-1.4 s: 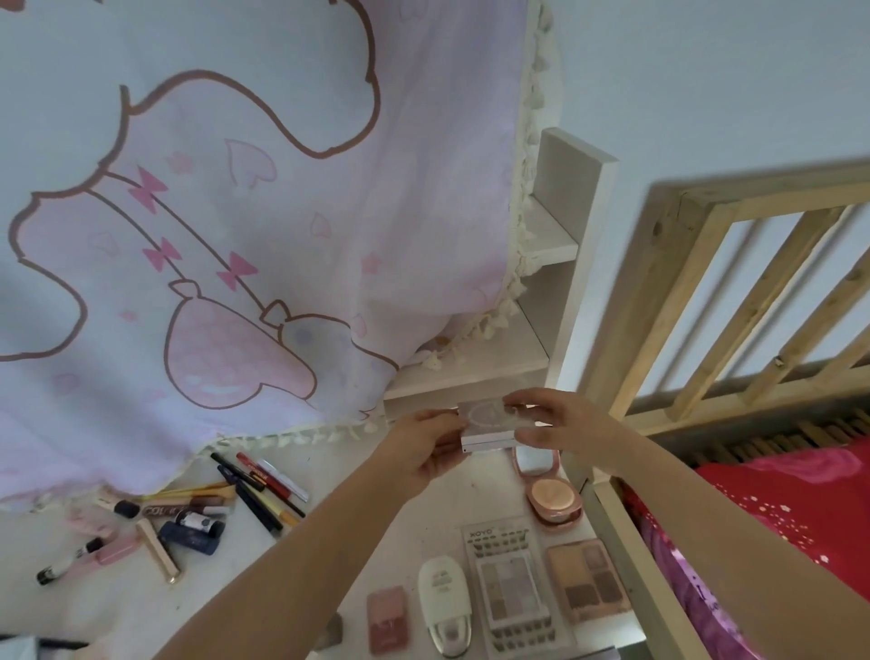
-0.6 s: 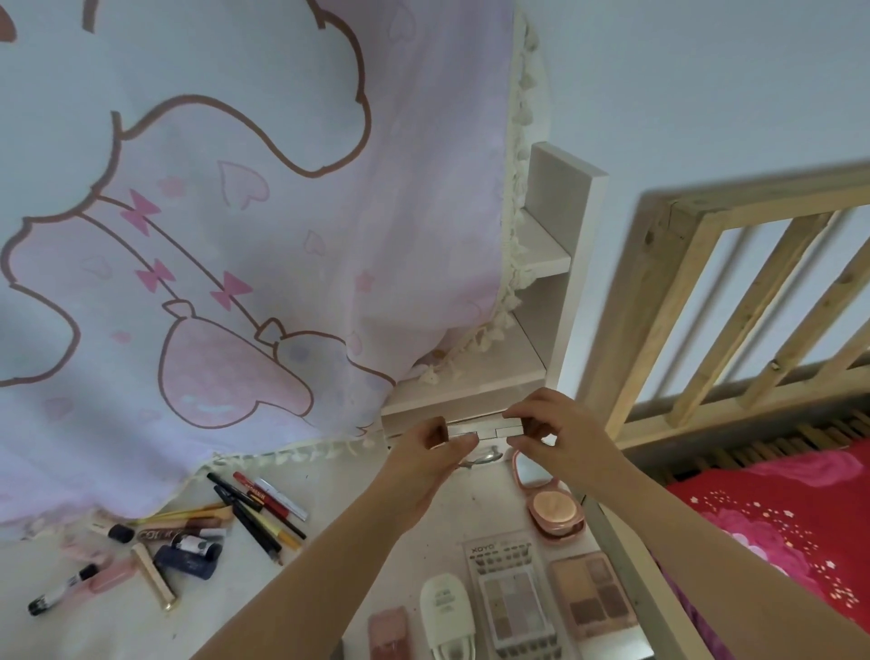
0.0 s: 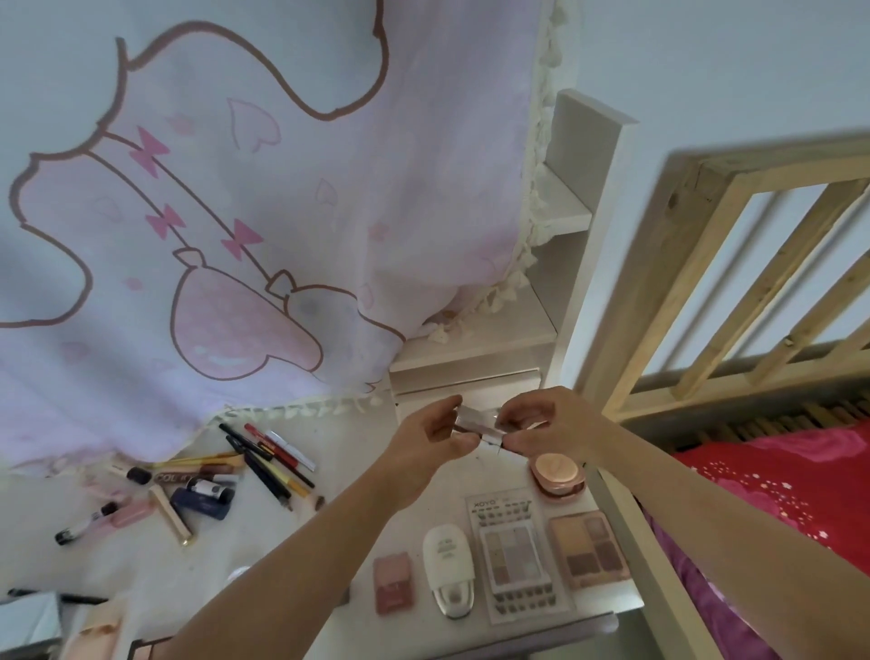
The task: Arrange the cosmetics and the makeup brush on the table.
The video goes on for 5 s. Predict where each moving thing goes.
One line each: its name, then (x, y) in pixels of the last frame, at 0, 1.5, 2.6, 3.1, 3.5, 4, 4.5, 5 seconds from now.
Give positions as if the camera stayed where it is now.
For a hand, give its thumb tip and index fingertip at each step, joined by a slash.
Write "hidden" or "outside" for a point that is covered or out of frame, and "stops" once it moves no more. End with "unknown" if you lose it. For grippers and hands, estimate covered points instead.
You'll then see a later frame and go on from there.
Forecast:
silver mirrored contour compact: (483, 426) (481, 460) (477, 448) stops
white nine-pan eyeshadow palette: (513, 555) (513, 555) (510, 540) (484, 505) (486, 508) (498, 492) (481, 467) (455, 497)
left hand: (482, 447)/(472, 402) (471, 490)/(468, 469) (466, 556)/(453, 505) (472, 540)/(468, 478) (485, 562)/(472, 486) (487, 509)/(480, 463) (462, 473)/(451, 471) (443, 512)/(434, 474)
right hand: (500, 433)/(498, 422) (503, 431)/(495, 446) (514, 574)/(505, 506) (491, 549)/(477, 481) (497, 545)/(480, 487) (505, 537)/(484, 472) (482, 488)/(476, 447) (478, 466)/(464, 478)

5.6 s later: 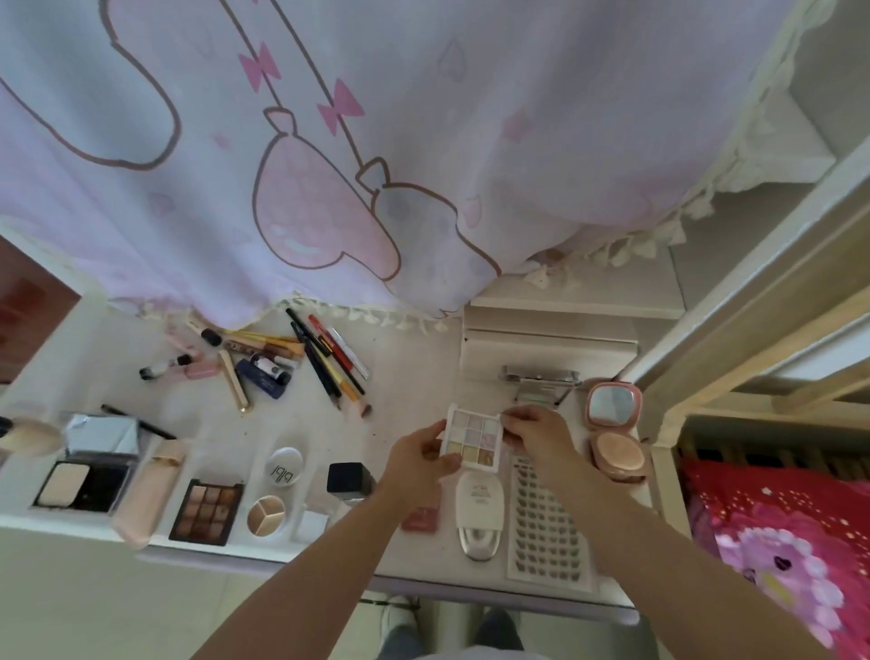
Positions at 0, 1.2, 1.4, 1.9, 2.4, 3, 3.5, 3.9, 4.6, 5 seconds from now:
pink blush duo compact: (421, 518) (421, 518) (418, 518) (408, 517) (453, 502) (450, 525) (397, 532) stops
cream oval bottle with silver cap: (478, 513) (478, 513) (478, 513) (478, 513) (478, 513) (478, 513) (478, 513) (478, 513) (463, 496) (480, 475)
left hand: (457, 459)/(449, 419) (446, 444)/(433, 435) (433, 492)/(431, 471) (370, 642)/(372, 595) (451, 503)/(449, 459) (422, 538)/(431, 504) (389, 554)/(386, 538) (385, 553)/(380, 542) (420, 534)/(423, 526) (468, 516)/(445, 465)
right hand: (500, 423)/(496, 420) (504, 425)/(494, 419) (491, 451)/(485, 448) (415, 535)/(418, 495) (464, 518)/(445, 476) (478, 449)/(463, 477) (422, 458)/(420, 465) (436, 468)/(441, 453) (469, 524)/(475, 493) (496, 443)/(505, 452)

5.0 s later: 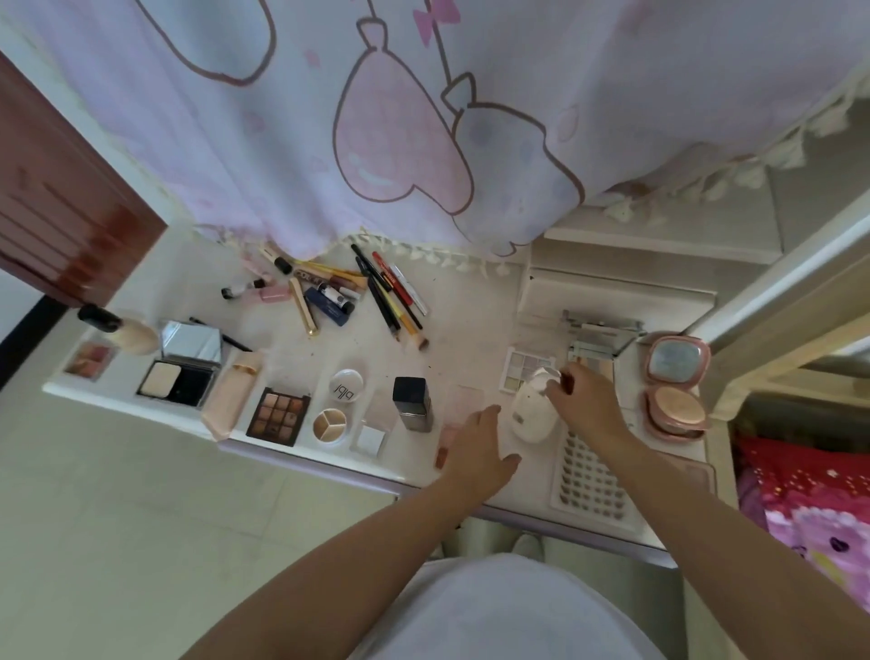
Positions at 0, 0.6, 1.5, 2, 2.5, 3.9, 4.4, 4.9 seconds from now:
cream oval bottle with silver cap: (534, 407) (547, 430) (533, 422) (528, 446) (513, 460) (512, 450) stops
clear false eyelash box: (593, 474) (593, 474) (593, 474) (593, 474) (593, 474) (614, 460) (642, 395) (676, 332)
left hand: (517, 446)/(497, 399) (552, 447)/(523, 405) (495, 401)/(513, 425) (497, 431)/(518, 454) (509, 476)/(511, 478) (573, 481)/(568, 480) (559, 357)/(570, 361) (652, 371)/(596, 247)
right hand: (550, 383)/(558, 392) (565, 393)/(574, 419) (561, 410)/(556, 389) (558, 435)/(553, 406) (536, 428)/(515, 412) (622, 501)/(624, 484) (672, 402)/(685, 374) (697, 349)/(703, 343)

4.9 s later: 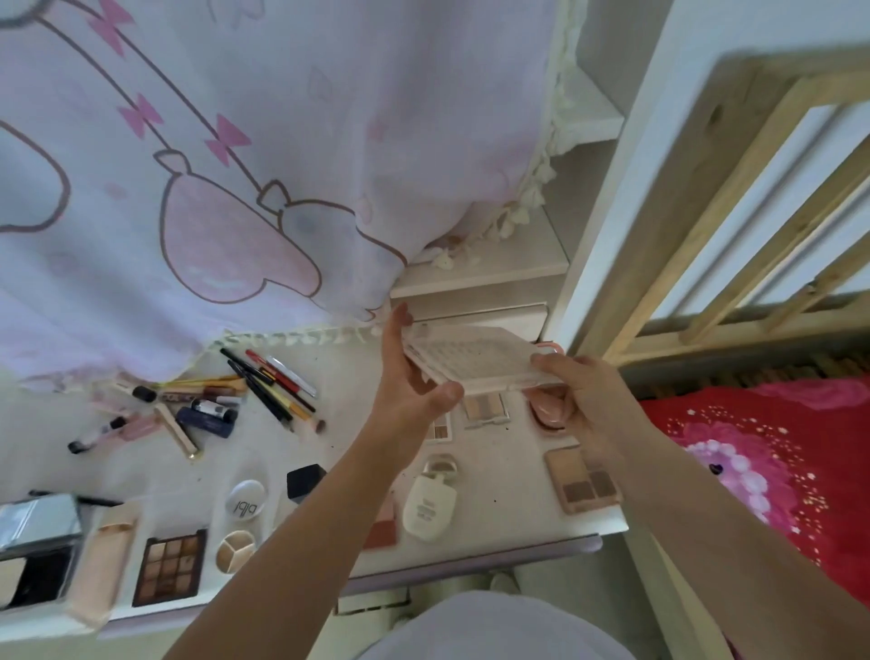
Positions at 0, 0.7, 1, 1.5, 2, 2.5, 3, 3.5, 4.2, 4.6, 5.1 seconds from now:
clear false eyelash box: (478, 358) (501, 404) (500, 443) (508, 529) (536, 544) (513, 542) (540, 496) (527, 491) (549, 501) stops
tan four-pan palette: (582, 478) (582, 478) (582, 478) (582, 478) (582, 478) (568, 477) (620, 485) (604, 493) (615, 490) (544, 551) (199, 627)
left hand: (473, 394)/(422, 299) (459, 395)/(461, 334) (457, 422)/(468, 362) (448, 532)/(465, 472) (516, 631)/(486, 551) (482, 613)/(453, 554) (507, 556)/(487, 506) (494, 539)/(473, 517) (518, 530)/(498, 516) (520, 565)/(510, 535) outside/(146, 650)
right hand: (528, 357)/(533, 350) (501, 445)/(469, 357) (521, 439)/(472, 392) (570, 382)/(547, 416) (562, 422)/(555, 400) (544, 491)/(567, 439) (605, 494)/(588, 451) (579, 510)/(576, 468) (596, 519)/(581, 445) (557, 599)/(483, 503) (248, 594)/(188, 541)

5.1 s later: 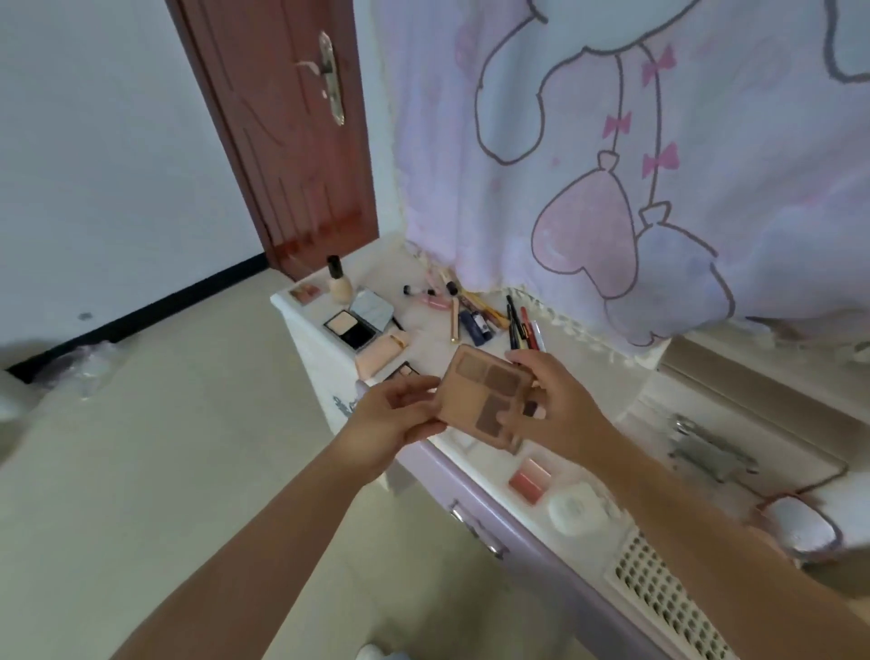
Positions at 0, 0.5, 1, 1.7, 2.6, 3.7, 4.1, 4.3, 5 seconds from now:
tan four-pan palette: (483, 396) (266, 272) (222, 119) (314, 140) (365, 264) stops
pink lip gloss tube: (436, 302) (436, 302) (436, 302) (436, 302) (436, 302) (435, 311) (455, 258) (472, 229) (460, 228)
left hand: (439, 406)/(444, 387) (248, 259)/(256, 253) (210, 129)/(207, 128) (304, 151)/(327, 147) (351, 269)/(360, 266) (408, 254)/(417, 256) (452, 253)/(453, 262) (471, 226)/(466, 236) (462, 225)/(454, 236)
right hand: (494, 413)/(497, 358) (285, 253)/(289, 220) (222, 145)/(224, 125) (336, 141)/(337, 150) (406, 260)/(401, 272) (445, 311)/(450, 314) (454, 258)/(452, 269) (481, 225)/(479, 230) (478, 214)/(471, 226)

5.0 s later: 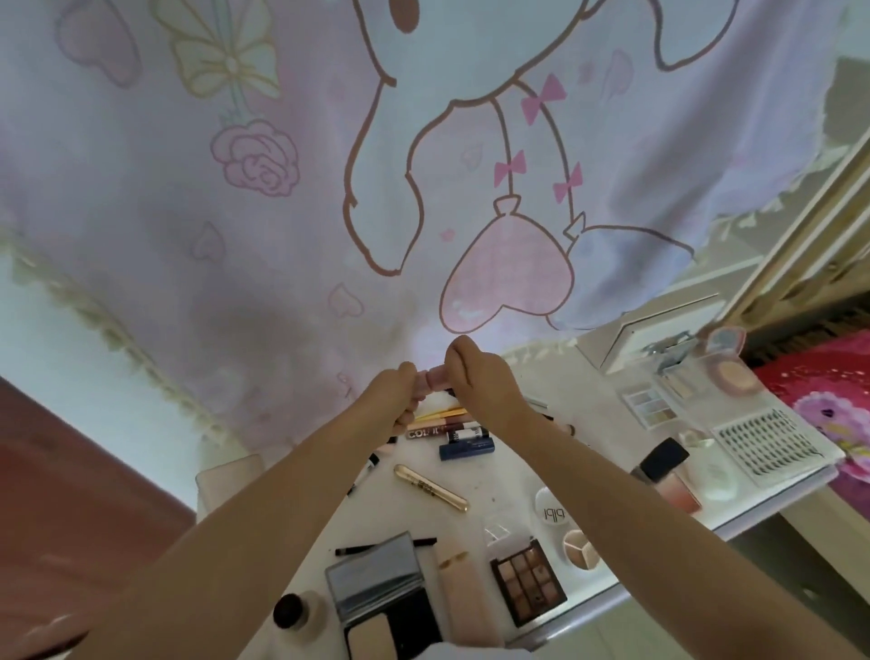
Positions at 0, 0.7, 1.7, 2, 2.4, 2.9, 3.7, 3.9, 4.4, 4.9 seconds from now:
pink lip gloss tube: (431, 380) (407, 379) (365, 399) (364, 391) (341, 351) (359, 357) (330, 371) (308, 411) (318, 449) (308, 448)
left hand: (408, 374)/(426, 394) (397, 378)/(396, 399) (357, 395)/(352, 408) (344, 377)/(345, 398) (340, 364)/(350, 355) (362, 379)/(336, 351) (328, 404)/(318, 378) (322, 443)/(317, 432) (330, 454)/(327, 449) (330, 445)/(327, 450)
right hand: (447, 348)/(452, 367) (430, 375)/(417, 365) (382, 377)/(380, 396) (390, 395)/(378, 388) (378, 357)/(373, 355) (375, 321)/(374, 345) (358, 370)/(338, 352) (392, 408)/(383, 407) (414, 492)/(417, 474) (427, 496)/(427, 486)

